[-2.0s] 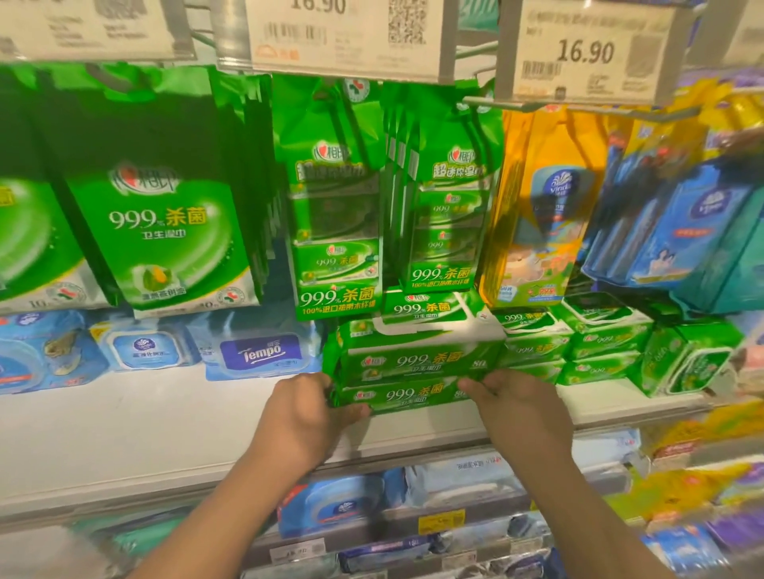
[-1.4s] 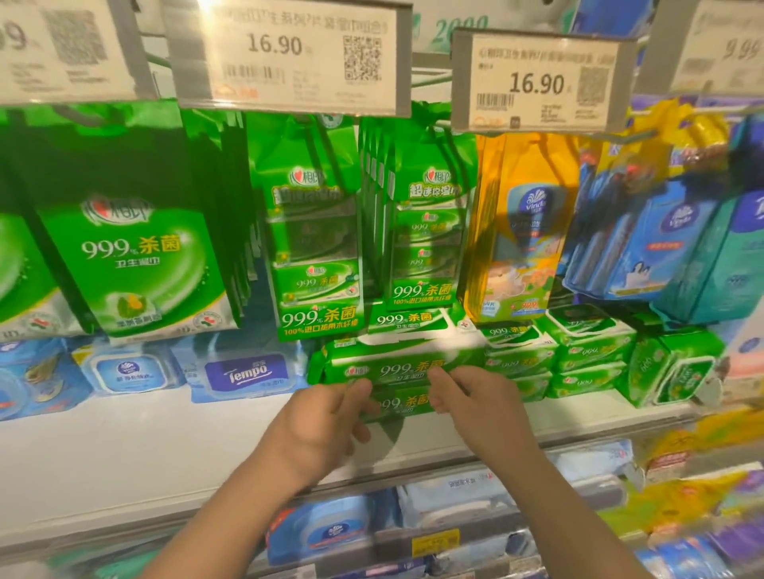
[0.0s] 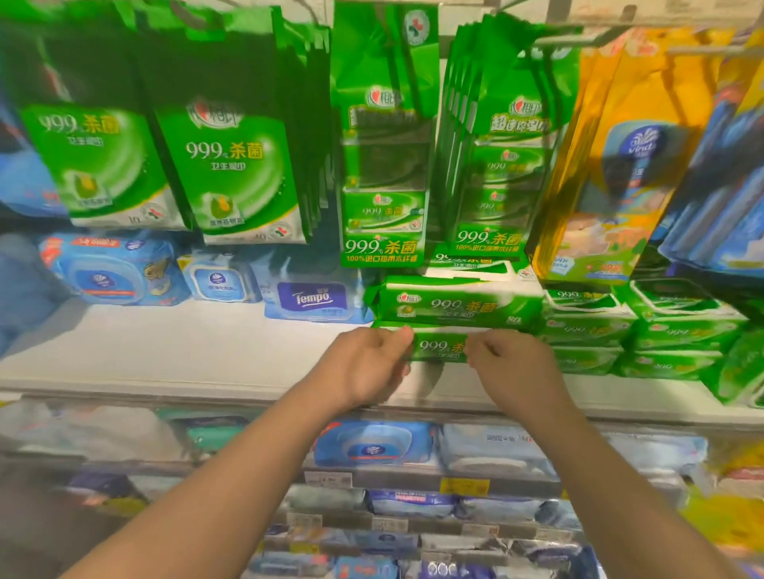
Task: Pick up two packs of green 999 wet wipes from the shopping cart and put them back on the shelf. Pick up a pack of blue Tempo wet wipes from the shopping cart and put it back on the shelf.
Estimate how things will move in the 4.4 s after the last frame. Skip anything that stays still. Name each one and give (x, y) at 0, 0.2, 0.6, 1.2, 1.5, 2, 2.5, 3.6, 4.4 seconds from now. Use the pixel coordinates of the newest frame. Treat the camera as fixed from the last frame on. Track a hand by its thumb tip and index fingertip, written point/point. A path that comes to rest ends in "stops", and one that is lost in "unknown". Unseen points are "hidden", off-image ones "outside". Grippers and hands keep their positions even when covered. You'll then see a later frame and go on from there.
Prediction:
left hand: (412, 325)/(406, 371) (385, 338)/(380, 363) (217, 424)/(194, 371) outside unknown
right hand: (472, 338)/(478, 370) (444, 352)/(442, 368) (323, 385)/(349, 352) outside outside unknown

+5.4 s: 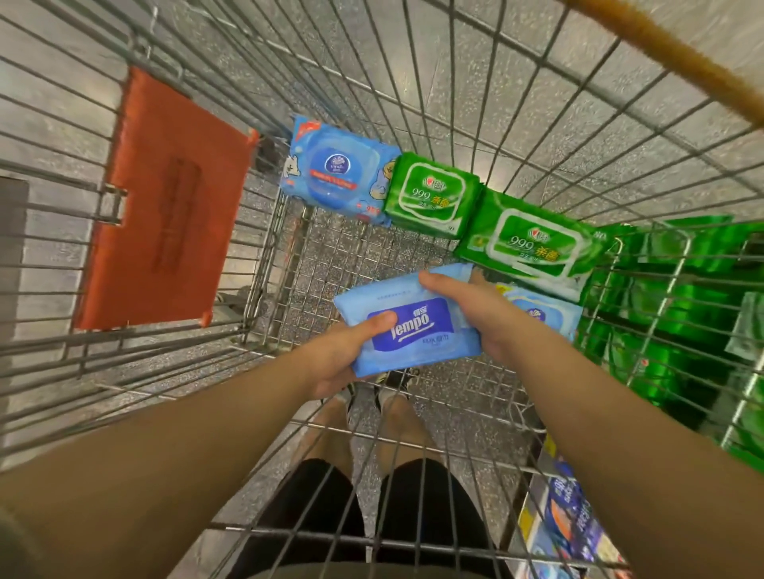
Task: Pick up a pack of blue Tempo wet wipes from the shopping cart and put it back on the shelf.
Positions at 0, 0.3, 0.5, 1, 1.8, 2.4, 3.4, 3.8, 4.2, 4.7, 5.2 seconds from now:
blue Tempo wet wipes pack: (409, 322) (407, 322) (403, 313) (427, 301) hidden hidden hidden hidden hidden hidden hidden
left hand: (402, 324)/(406, 326) (398, 322)/(400, 321) (395, 311)/(401, 311) (398, 297)/(412, 272) unknown
right hand: (407, 277)/(441, 277) (414, 287)/(462, 274) (408, 289)/(433, 274) (466, 287)/(478, 239) unknown

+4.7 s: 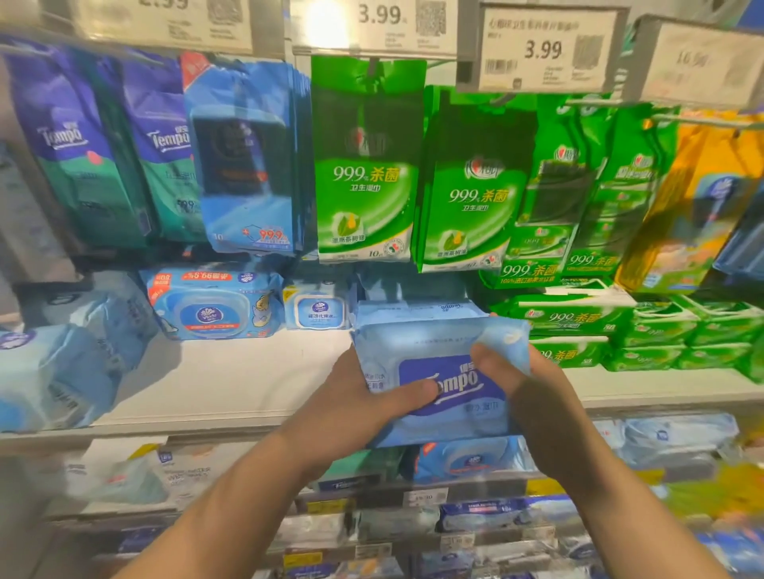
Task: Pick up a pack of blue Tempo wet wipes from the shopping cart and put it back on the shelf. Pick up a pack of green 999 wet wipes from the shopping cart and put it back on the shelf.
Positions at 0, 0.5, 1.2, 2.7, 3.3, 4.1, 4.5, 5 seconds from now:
blue Tempo wet wipes pack: (444, 382) (413, 332) (414, 308) (423, 297) stops
blue Tempo wet wipes pack: (418, 314) (418, 314) (418, 314) (425, 356) (416, 359) stops
left hand: (433, 390)/(429, 347) (384, 307)/(392, 322) (397, 340)/(385, 298) (404, 371)/(375, 337) (196, 567)/(98, 473) unknown
right hand: (469, 347)/(459, 344) (447, 303)/(446, 310) (440, 299)/(451, 287) (458, 361)/(476, 366) (267, 483)/(279, 430) unknown

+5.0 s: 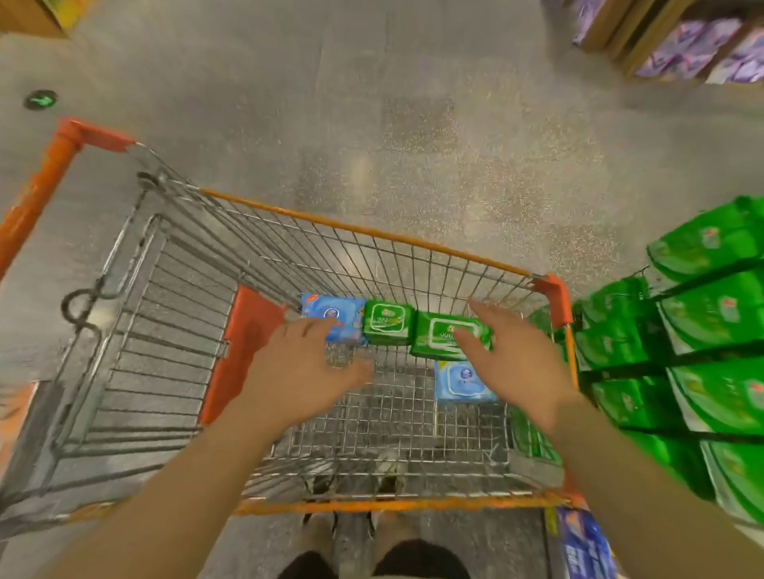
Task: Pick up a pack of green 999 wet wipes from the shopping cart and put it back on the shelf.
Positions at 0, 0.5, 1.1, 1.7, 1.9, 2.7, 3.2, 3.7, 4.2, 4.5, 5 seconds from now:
large green 999 wet wipes pack: (449, 335) (449, 335) (454, 335) (458, 332) (463, 326) outside hidden hidden hidden hidden hidden
left hand: (376, 359)/(335, 312) (404, 369)/(386, 369) (424, 343)/(418, 345) (447, 338)/(428, 348) (443, 331)/(427, 331) outside unknown
right hand: (458, 329)/(472, 298) (468, 350)/(489, 348) (449, 335)/(488, 346) (473, 327)/(510, 325) (487, 312)/(506, 323) outside unknown

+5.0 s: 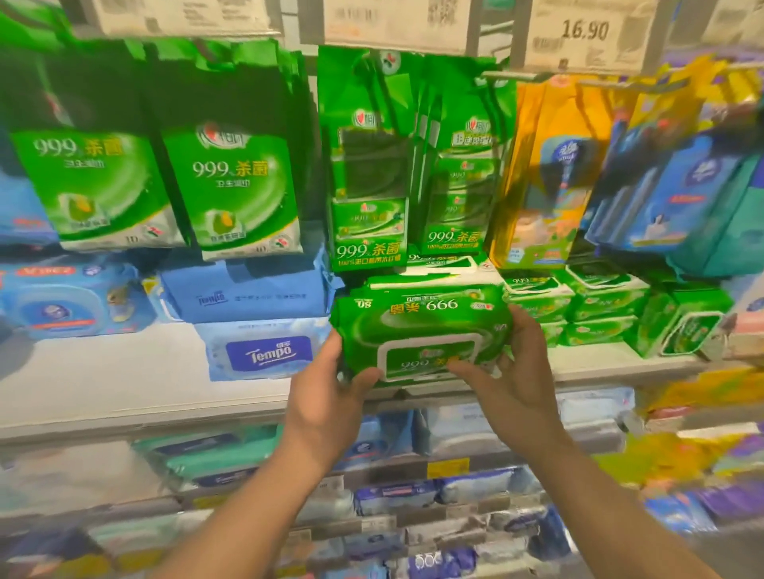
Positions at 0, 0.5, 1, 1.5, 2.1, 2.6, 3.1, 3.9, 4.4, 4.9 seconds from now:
left hand: (371, 375)/(369, 334) (387, 376)/(374, 338) (374, 421)/(319, 357) outside/(50, 554) unknown
right hand: (448, 363)/(498, 302) (454, 367)/(498, 308) (476, 378)/(505, 340) (263, 531)/(285, 464) unknown

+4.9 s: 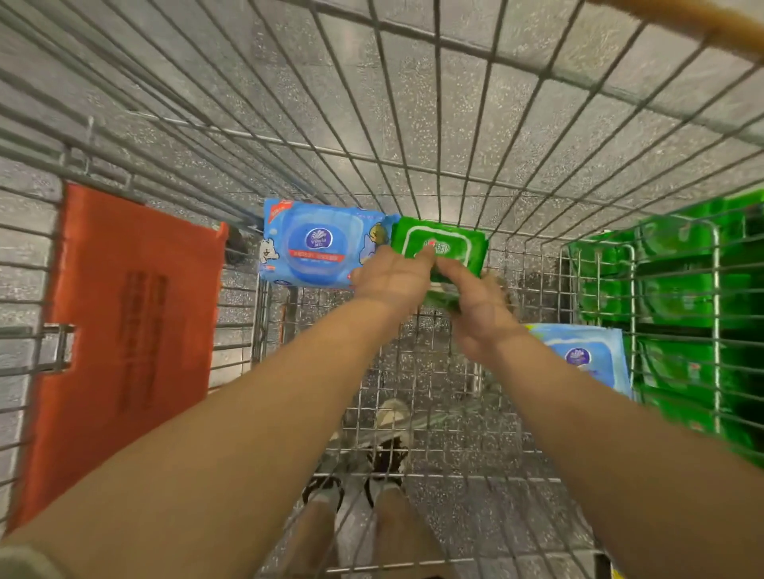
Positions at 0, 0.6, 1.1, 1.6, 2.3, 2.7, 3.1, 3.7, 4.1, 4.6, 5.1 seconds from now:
small green 999 wet wipes pack: (438, 252) (477, 311) hidden hidden hidden hidden hidden hidden hidden hidden hidden
left hand: (431, 243)/(396, 256) (465, 306)/(406, 306) unknown
right hand: (430, 249)/(458, 262) (491, 332)/(460, 315) unknown

